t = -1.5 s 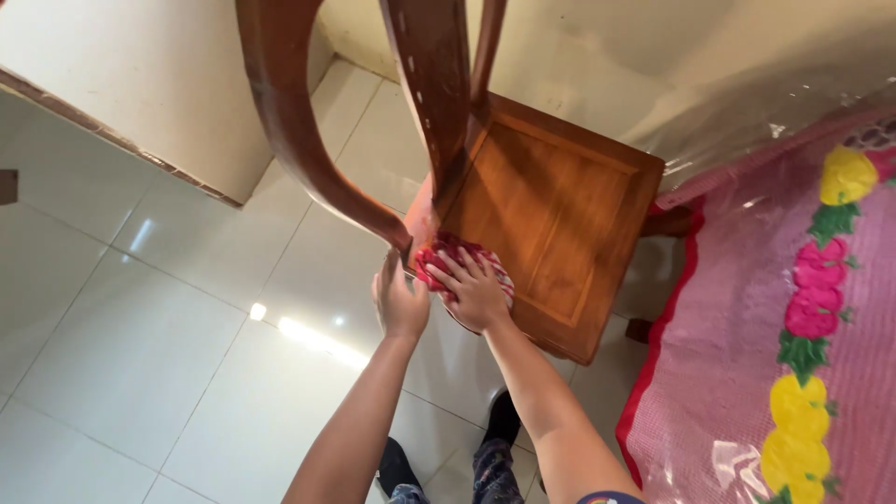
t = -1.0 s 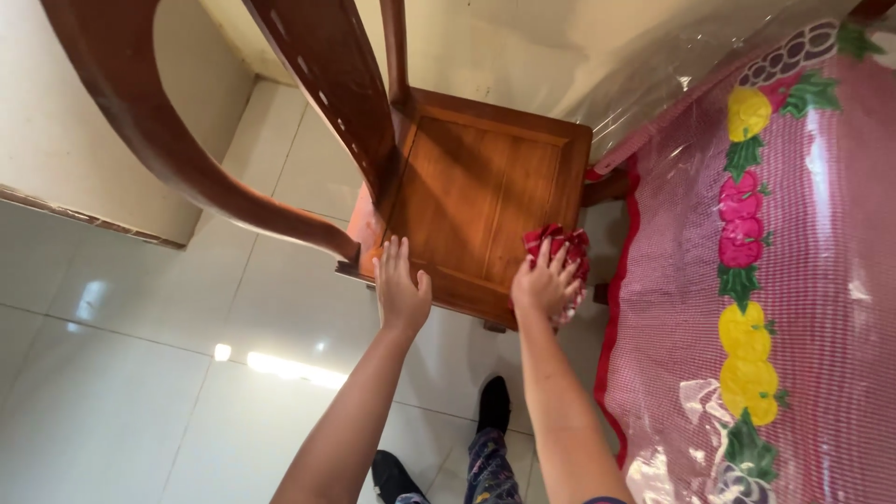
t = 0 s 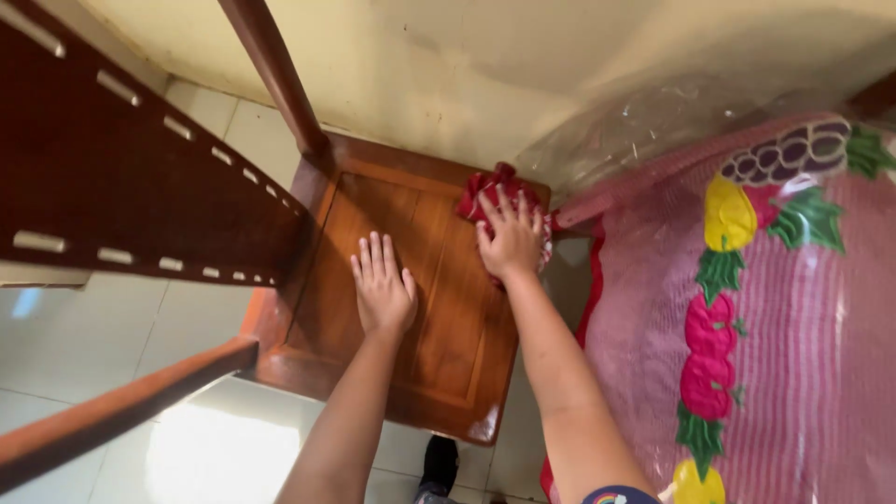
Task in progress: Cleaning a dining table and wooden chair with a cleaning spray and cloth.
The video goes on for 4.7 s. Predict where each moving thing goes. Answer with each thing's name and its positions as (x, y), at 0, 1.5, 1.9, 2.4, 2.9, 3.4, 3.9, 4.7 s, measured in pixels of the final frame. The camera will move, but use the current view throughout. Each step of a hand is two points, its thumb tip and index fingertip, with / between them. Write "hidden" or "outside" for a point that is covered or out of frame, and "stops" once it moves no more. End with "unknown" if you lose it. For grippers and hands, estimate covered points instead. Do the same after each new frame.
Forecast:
red checked cloth: (501, 204) (330, 403) (190, 402) hidden outside outside outside (235, 111)
left hand: (406, 269)/(383, 235) outside outside unknown
right hand: (479, 225)/(480, 193) (320, 434)/(298, 403) (178, 379)/(172, 319) unknown

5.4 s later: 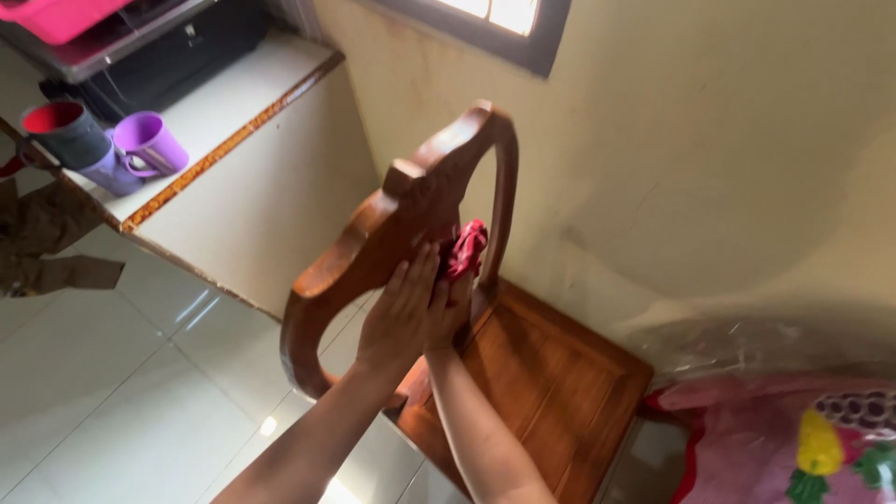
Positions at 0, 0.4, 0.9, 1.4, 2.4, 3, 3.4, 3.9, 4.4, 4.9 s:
red checked cloth: (466, 249) (477, 300) (474, 285) (424, 232) (327, 295) (402, 97) (481, 100) (511, 100) (511, 108) (511, 182)
left hand: (431, 304)/(431, 271) (418, 303)/(436, 256) (445, 333)/(442, 280) (259, 327)/(235, 235) (265, 301)/(250, 244) (367, 142)/(345, 106) (476, 118)/(448, 137) (480, 117)/(449, 125) (521, 96)/(496, 84) (499, 119)/(487, 74)
right hand: (453, 279)/(447, 256) (464, 312)/(452, 303) (446, 305)/(440, 281) (425, 264)/(424, 220) (281, 354)/(278, 311) (381, 118)/(385, 105) (493, 76)/(487, 80) (546, 94)/(524, 96) (494, 138)/(518, 110) (510, 176)/(496, 171)

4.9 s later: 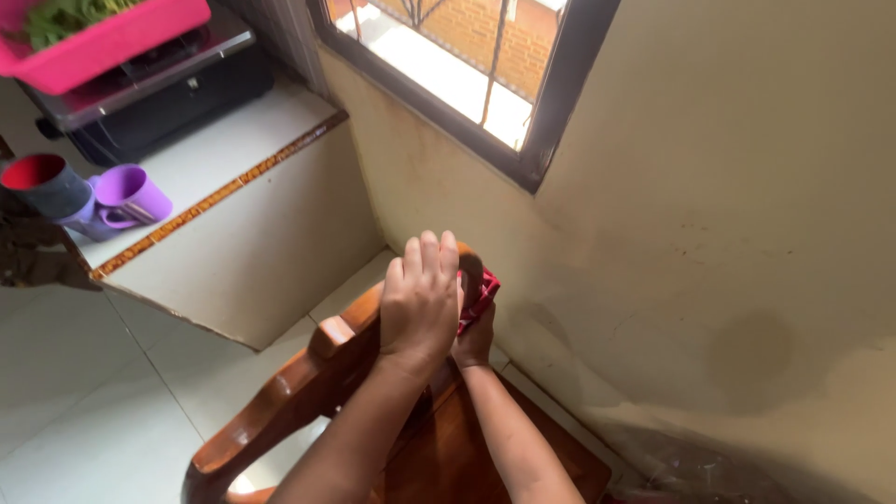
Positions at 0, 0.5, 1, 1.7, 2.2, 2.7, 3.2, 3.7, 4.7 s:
red checked cloth: (480, 297) (464, 387) (478, 276) (262, 458) outside outside (361, 498) (376, 455) outside
left hand: (451, 276)/(441, 235) (463, 287)/(448, 227) (431, 366)/(394, 285) (201, 455)/(206, 402) outside/(251, 487) outside/(249, 498) outside/(281, 482) outside/(330, 484) outside
right hand: (479, 292)/(468, 282) (459, 375)/(459, 365) (456, 312)/(467, 289) outside/(213, 499) outside/(288, 500) outside/(326, 500) outside/(367, 494) (367, 493)/(373, 451) outside

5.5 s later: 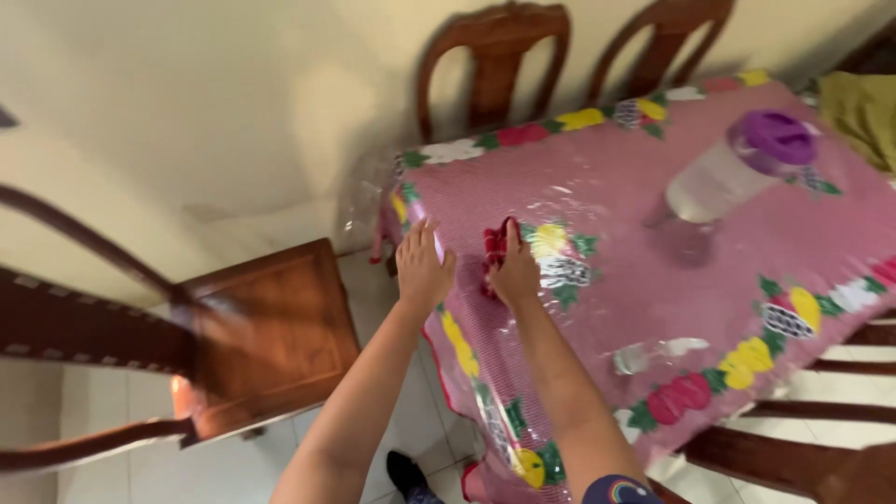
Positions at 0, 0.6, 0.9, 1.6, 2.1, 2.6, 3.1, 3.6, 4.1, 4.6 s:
red checked cloth: (497, 252) (504, 277) stops
wooden chair: (210, 343) (210, 343) (210, 343) (193, 334) (190, 341) (252, 325) (333, 322) (349, 332) (379, 340) (352, 351)
left hand: (447, 246)/(433, 215) (253, 200)/(209, 162) outside outside outside (103, 307)/(62, 239) (247, 292)/(208, 229) (280, 331)/(229, 274) (314, 340)/(248, 278) (293, 329)/(229, 271)
right hand: (493, 263)/(513, 219) (363, 213)/(364, 167) (147, 278)/(126, 227) (48, 334)/(53, 262) (7, 281)/outside (131, 269)/(105, 266) (236, 273)/(225, 272) (257, 329)/(250, 314) (345, 324)/(335, 318) (371, 348)/(376, 327)

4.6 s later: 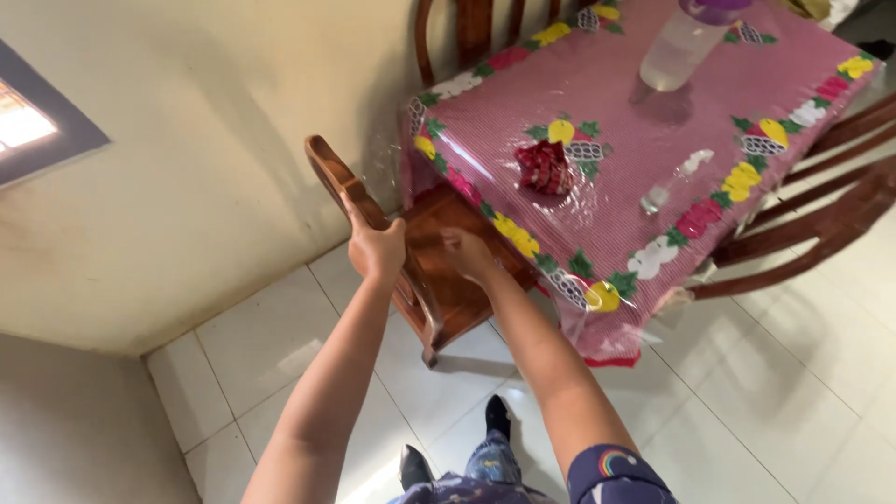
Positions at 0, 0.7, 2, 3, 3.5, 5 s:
red checked cloth: (543, 168) (543, 168) (508, 165) outside outside outside
wooden chair: (423, 266) (404, 245) (404, 245) (404, 245) hidden hidden
left hand: (400, 223)/(337, 191) (373, 192)/(319, 149) (507, 170)/(501, 134) outside outside outside
right hand: (445, 247)/(442, 231) (497, 217)/(496, 202) (508, 178)/(505, 170) outside outside outside

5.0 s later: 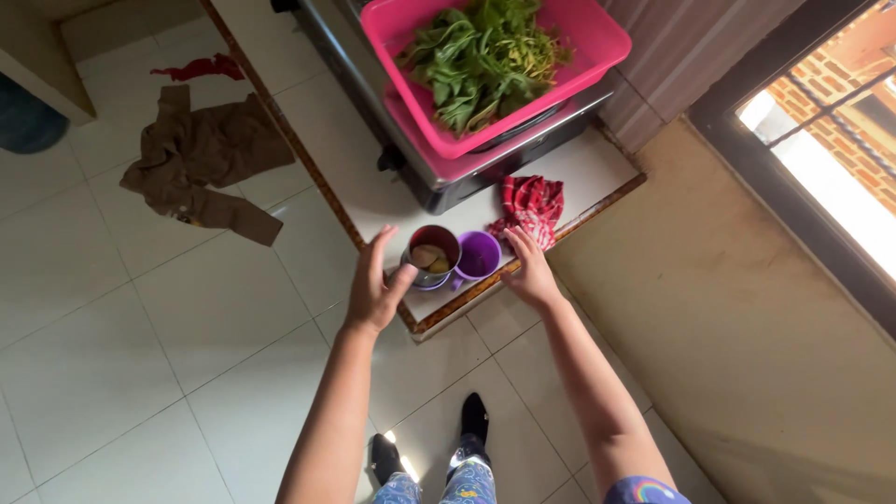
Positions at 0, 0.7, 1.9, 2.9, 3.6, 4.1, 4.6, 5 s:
purple plastic mug: (476, 256) (494, 260) (154, 125) outside outside outside outside outside
stacked black and lavender mugs: (431, 256) (448, 255) outside outside outside outside outside outside
left hand: (410, 265)/(391, 226) (458, 292)/(424, 240) (61, 212)/outside outside outside outside outside outside
right hand: (503, 273)/(505, 226) (473, 276)/(514, 241) (180, 165)/(197, 86) outside outside outside outside outside

